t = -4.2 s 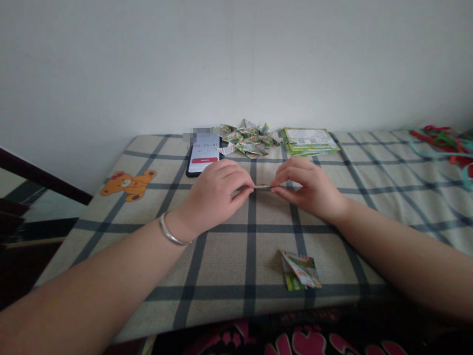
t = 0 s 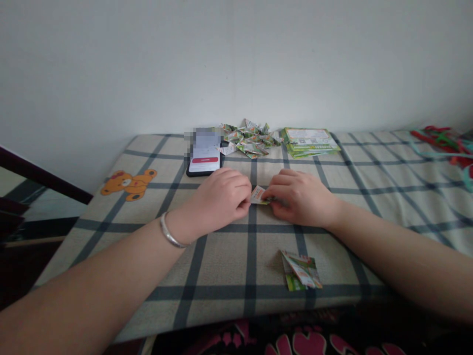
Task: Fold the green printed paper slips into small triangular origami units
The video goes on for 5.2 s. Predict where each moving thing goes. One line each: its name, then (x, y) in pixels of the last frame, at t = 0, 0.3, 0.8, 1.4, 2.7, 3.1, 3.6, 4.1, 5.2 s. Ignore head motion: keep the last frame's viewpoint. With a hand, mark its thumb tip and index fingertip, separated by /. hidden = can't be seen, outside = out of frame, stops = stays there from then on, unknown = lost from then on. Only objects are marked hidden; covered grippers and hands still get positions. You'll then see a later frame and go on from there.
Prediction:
left hand: (246, 198)/(244, 202) (246, 198)/(244, 204) (246, 199)/(243, 204) (247, 196)/(245, 201) (251, 195)/(243, 199) (252, 193)/(252, 190) (253, 198)/(255, 196) (253, 198)/(253, 196) (246, 203)/(255, 203)
right hand: (274, 203)/(265, 201) (270, 200)/(263, 203) (270, 196)/(278, 200) (269, 195)/(279, 200) (262, 190)/(275, 196) (261, 189)/(274, 195) (267, 200)/(263, 201) (268, 199)/(260, 203) (273, 199)/(271, 202)

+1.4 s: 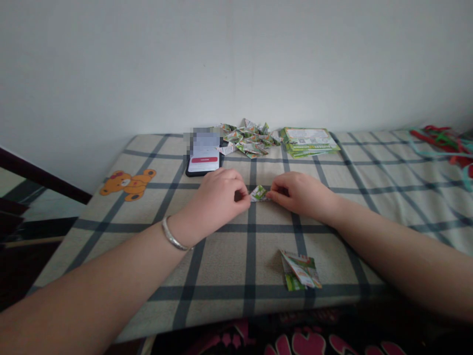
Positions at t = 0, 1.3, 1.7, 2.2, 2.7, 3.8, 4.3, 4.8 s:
left hand: (246, 196)/(244, 200) (250, 194)/(242, 198) (251, 192)/(251, 190) (252, 197)/(254, 196) (252, 198)/(252, 195) (245, 203)/(254, 203) (244, 205)/(252, 205) (241, 206)/(244, 209)
right hand: (268, 194)/(278, 200) (261, 189)/(274, 196) (260, 189)/(273, 195) (266, 199)/(262, 200) (267, 198)/(259, 202) (272, 198)/(270, 202) (278, 198)/(274, 203) (281, 198)/(277, 203)

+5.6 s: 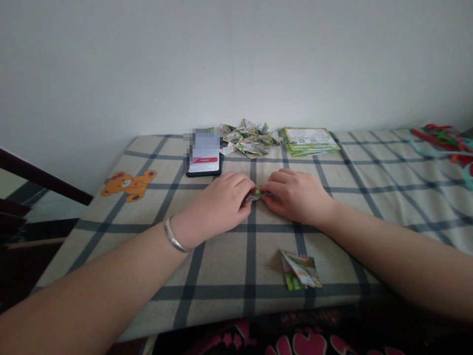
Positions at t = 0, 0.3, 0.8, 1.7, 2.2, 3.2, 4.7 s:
left hand: (249, 199)/(252, 193) (249, 195)/(252, 193) (253, 193)/(254, 194) (252, 191)/(259, 184) (258, 195)/(256, 192) (254, 192)/(262, 187) (251, 200)/(259, 195)

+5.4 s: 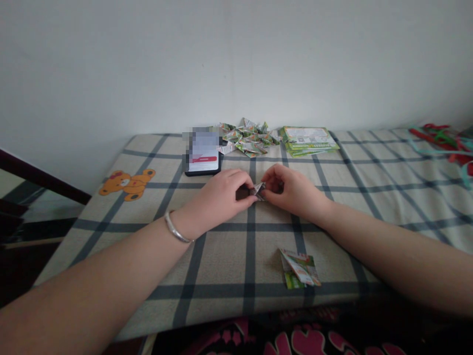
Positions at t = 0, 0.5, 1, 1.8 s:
left hand: (254, 197)/(251, 191) (255, 197)/(259, 187) (254, 197)/(258, 194) (254, 198)/(262, 194)

